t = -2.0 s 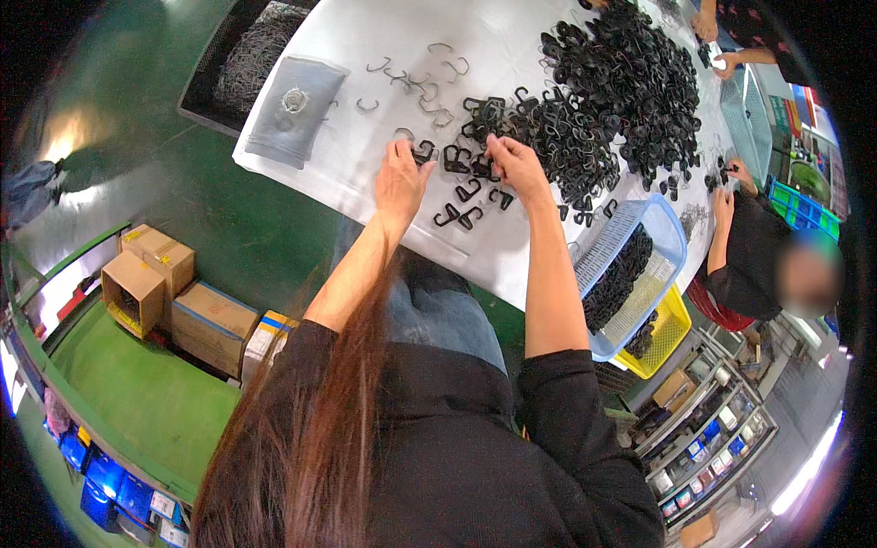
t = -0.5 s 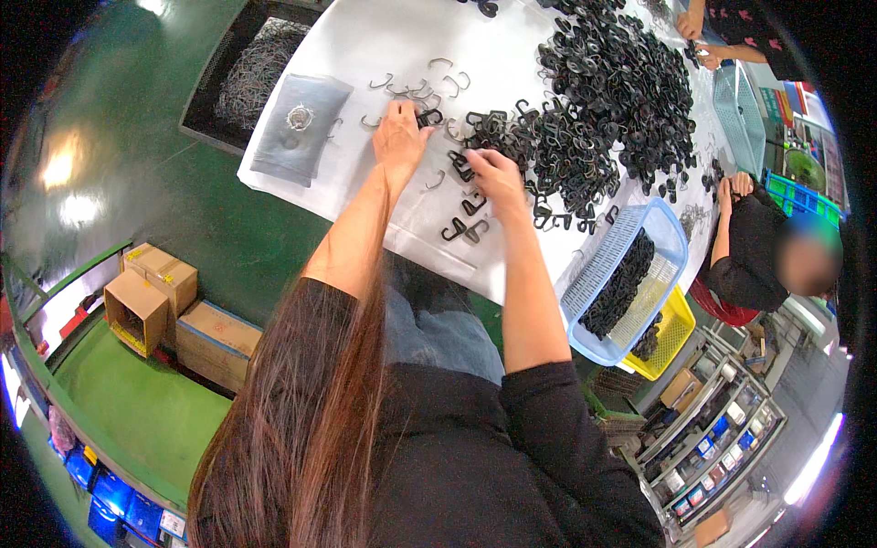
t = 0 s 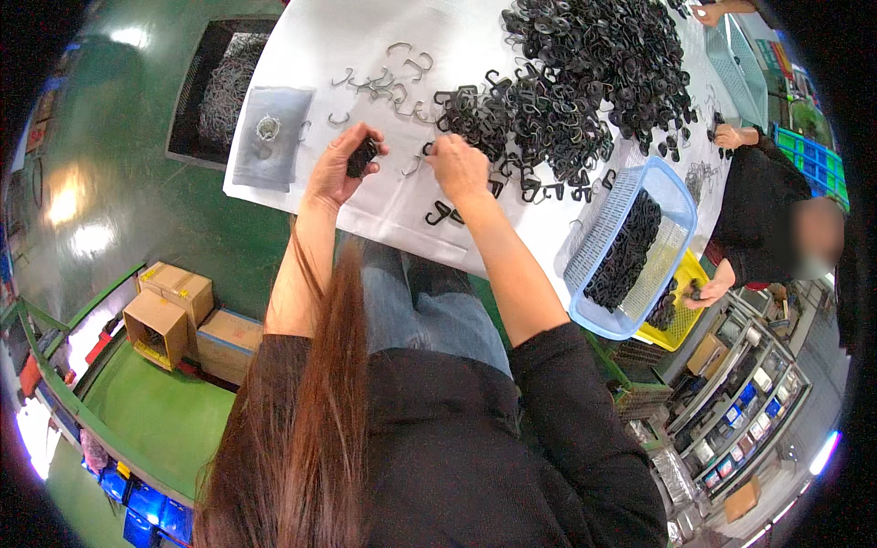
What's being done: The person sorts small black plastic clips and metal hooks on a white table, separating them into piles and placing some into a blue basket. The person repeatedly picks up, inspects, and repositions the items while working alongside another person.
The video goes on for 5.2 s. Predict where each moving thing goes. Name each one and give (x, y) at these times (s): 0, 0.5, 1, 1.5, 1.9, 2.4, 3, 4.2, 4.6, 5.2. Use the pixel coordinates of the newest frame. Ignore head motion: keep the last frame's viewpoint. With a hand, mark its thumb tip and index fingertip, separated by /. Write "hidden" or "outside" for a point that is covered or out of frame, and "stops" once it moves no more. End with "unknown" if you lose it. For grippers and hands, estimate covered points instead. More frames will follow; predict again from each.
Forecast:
bunch of black plastic clips: (362, 156) (438, 211) (397, 210) (635, 247) hidden hidden hidden hidden hidden hidden
bunch of black plastic clips: (433, 149) (531, 172) (501, 188) (638, 260) hidden hidden hidden hidden hidden hidden
bunch of black plastic clips: hidden hidden hidden hidden hidden hidden (355, 135) (389, 118) (428, 141) (440, 131)
bunch of black plastic clips: hidden hidden hidden hidden hidden hidden (460, 117) (461, 128) (499, 155) (514, 186)
left hand: (360, 127)/(376, 128) (444, 218)/(433, 196) (415, 202)/(403, 206) (643, 253)/(631, 239) (442, 153)/(440, 144) (448, 186)/(447, 161) (364, 129)/(357, 120) (384, 82)/(405, 95) (447, 112)/(442, 132) (460, 138)/(446, 126)
right hand: (430, 157)/(439, 153) (546, 152)/(534, 154) (490, 191)/(506, 182) (632, 254)/(641, 254) (476, 220)/(481, 206) (472, 189)/(487, 175) (444, 115)/(451, 105) (450, 134)/(470, 122) (489, 149)/(498, 148) (495, 167)/(494, 174)

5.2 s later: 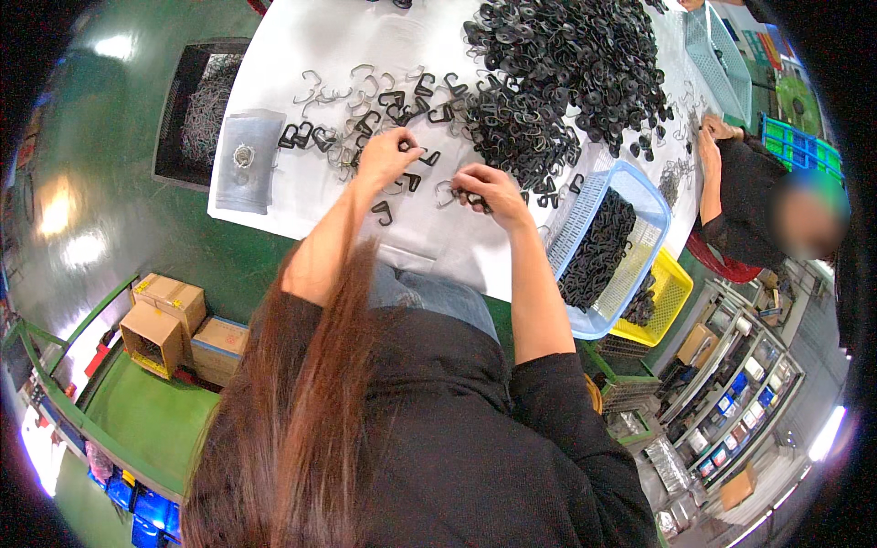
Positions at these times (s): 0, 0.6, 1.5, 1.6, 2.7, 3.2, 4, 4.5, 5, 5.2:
bunch of black plastic clips: (406, 147) (485, 216) (425, 96) (422, 91) (340, 104) (366, 121) (338, 135) (319, 145) (316, 164) (313, 173)
bunch of black plastic clips: (476, 199) (535, 225) (457, 92) (457, 91) (470, 142) (441, 135) (457, 158) (404, 150) (456, 172) (435, 165)
left hand: (425, 153)/(412, 142) (505, 203)/(498, 199) (432, 101)/(415, 90) (431, 97)/(416, 87) (362, 102)/(358, 101) (389, 121)/(379, 122) (382, 127)/(365, 126) (343, 140)/(340, 144) (328, 155)/(337, 147) (320, 167)/(329, 156)
right hand: (456, 182)/(457, 188) (518, 229)/(530, 225) (449, 91)/(463, 86) (449, 90)/(462, 87) (449, 130)/(447, 124) (422, 138)/(432, 135) (439, 143)/(444, 144) (407, 161)/(414, 145) (441, 156)/(436, 154) (413, 148)/(408, 145)

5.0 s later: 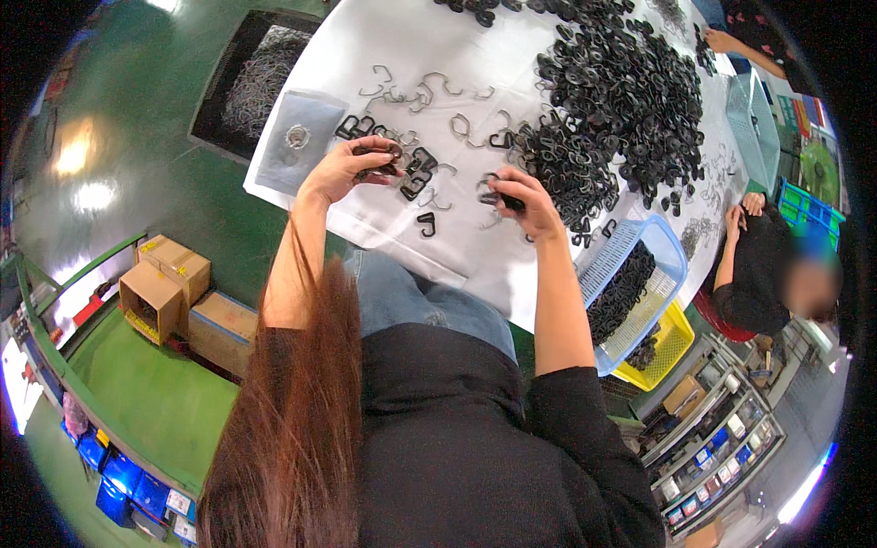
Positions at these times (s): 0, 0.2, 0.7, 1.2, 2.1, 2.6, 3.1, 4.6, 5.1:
bunch of black plastic clips: (373, 162) (369, 170) (347, 181) (350, 174) (357, 161) (390, 167) (546, 253) hidden hidden
bunch of black plastic clips: (508, 199) (489, 187) (429, 167) (495, 180) (439, 128) (578, 284) (598, 335) hidden hidden
black plastic hook clip: (426, 223) (426, 223) (426, 223) (426, 223) (426, 223) (426, 223) (426, 223) (426, 223) (453, 206)
small bunch of black plastic clips: hidden hidden hidden hidden hidden hidden hidden (387, 193) (422, 219)
left hand: (389, 156)/(397, 149) (376, 166)/(387, 156) (349, 161)/(359, 166) (369, 142)/(350, 136) (366, 143)/(365, 149) (410, 159)/(403, 167) (572, 250)/(560, 253) (390, 200)/(391, 177) (423, 229)/(421, 210)
right hand: (498, 180)/(492, 177) (471, 167)/(466, 162) (432, 163)/(445, 152) (478, 160)/(474, 171) (425, 136)/(433, 132) (574, 265)/(574, 270) (609, 319)/(604, 322) (450, 213)/(456, 202) (443, 210)/(444, 209)

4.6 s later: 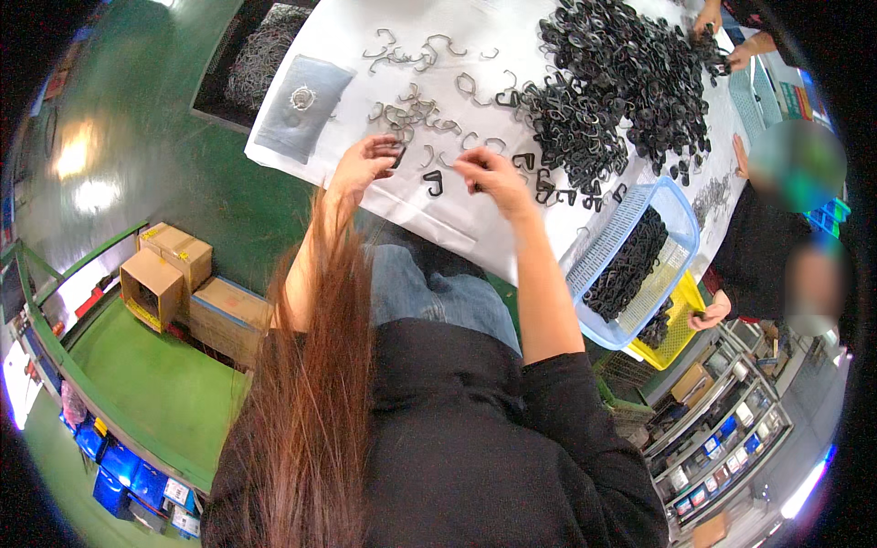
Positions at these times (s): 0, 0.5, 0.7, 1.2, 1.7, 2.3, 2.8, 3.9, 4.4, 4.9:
black plastic hook clip: (433, 182) (460, 167) (508, 190) hidden hidden hidden hidden hidden hidden hidden
small bunch of black plastic clips: (392, 155) (428, 178) (503, 198) hidden hidden hidden hidden hidden hidden hidden
heap of black clips and metal hooks: hidden hidden hidden (560, 160) (550, 147) (502, 145) (523, 174) (498, 156) (477, 121) (460, 113)
bunch of black plastic clips: hidden hidden hidden hidden hidden hidden hidden (573, 214) (569, 216) (553, 191)
left hand: (394, 162)/(396, 140) (430, 188)/(427, 169) (484, 179)/(486, 155) (450, 123)/(452, 91) (546, 129)/(536, 115) (486, 102)/(489, 100) (520, 137)/(523, 130) (496, 188)/(524, 182) (472, 139)/(490, 126) (474, 149)/(492, 139)
right hand: (458, 171)/(463, 162) (450, 171)/(450, 171) (525, 174)/(514, 175) (631, 270)/(643, 269) (531, 158)/(563, 152) (563, 187)/(568, 179) (532, 195)/(562, 177) (583, 197)/(577, 196) (564, 207)/(567, 201) (546, 187)/(561, 190)

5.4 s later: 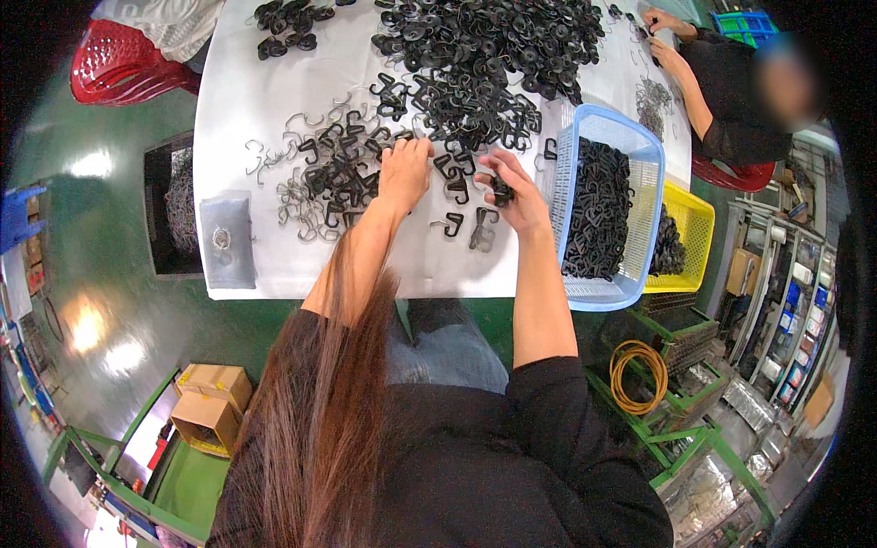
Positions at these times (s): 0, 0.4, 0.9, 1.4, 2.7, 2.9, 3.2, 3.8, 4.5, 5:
bunch of black plastic clips: (502, 190) (494, 163) (500, 187) (506, 202) hidden hidden hidden hidden hidden hidden
bunch of black plastic clips: hidden hidden hidden hidden (448, 217) (435, 210) (413, 212) (400, 200) (396, 154) (410, 152)
bunch of black plastic clips: hidden hidden hidden hidden (484, 224) (473, 206) (481, 201) (495, 213) (475, 192) (501, 189)
left hand: (428, 167)/(427, 151) (467, 158)/(454, 154) (449, 179)/(436, 156) (427, 163)/(428, 160) (449, 226)/(448, 205) (442, 221)/(435, 207) (426, 193)/(418, 197) (411, 187)/(398, 179) (405, 161)/(386, 150) (423, 162)/(402, 153)
right hand: (502, 165)/(494, 159) (495, 149)/(492, 130) (491, 160)/(492, 156) (504, 173)/(498, 173) (488, 240)/(501, 228) (462, 219)/(473, 211) (485, 210)/(497, 201) (490, 190)/(489, 198) (470, 192)/(477, 192) (481, 186)/(486, 181)

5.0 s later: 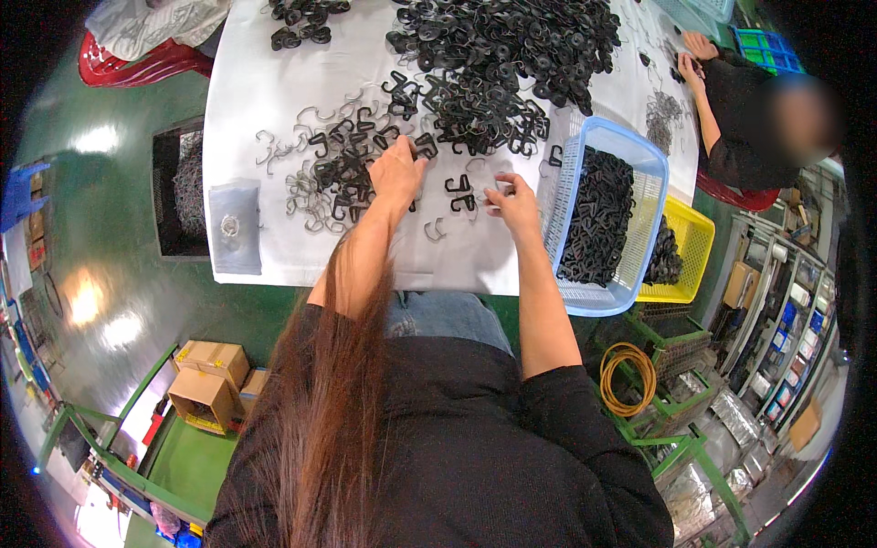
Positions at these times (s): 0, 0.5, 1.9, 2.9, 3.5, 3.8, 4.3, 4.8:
bunch of black plastic clips: (418, 149) (346, 177) (279, 155) (272, 173) (323, 142) (335, 162) (399, 192) hidden
bunch of black plastic clips: (504, 192) (406, 166) (428, 105) (415, 116) (441, 142) (482, 172) (467, 181) hidden
left hand: (431, 160)/(410, 150) (363, 156)/(364, 154) (272, 126)/(294, 127) (282, 138)/(293, 145) (342, 139)/(334, 139) (358, 147)/(370, 148) (412, 199)/(410, 193) (555, 204)/(542, 172)
right hand: (485, 187)/(490, 182) (401, 164)/(415, 148) (408, 89)/(407, 89) (390, 91)/(391, 96) (420, 138)/(424, 133) (466, 176)/(476, 170) (457, 191)/(468, 174) (611, 211)/(631, 202)

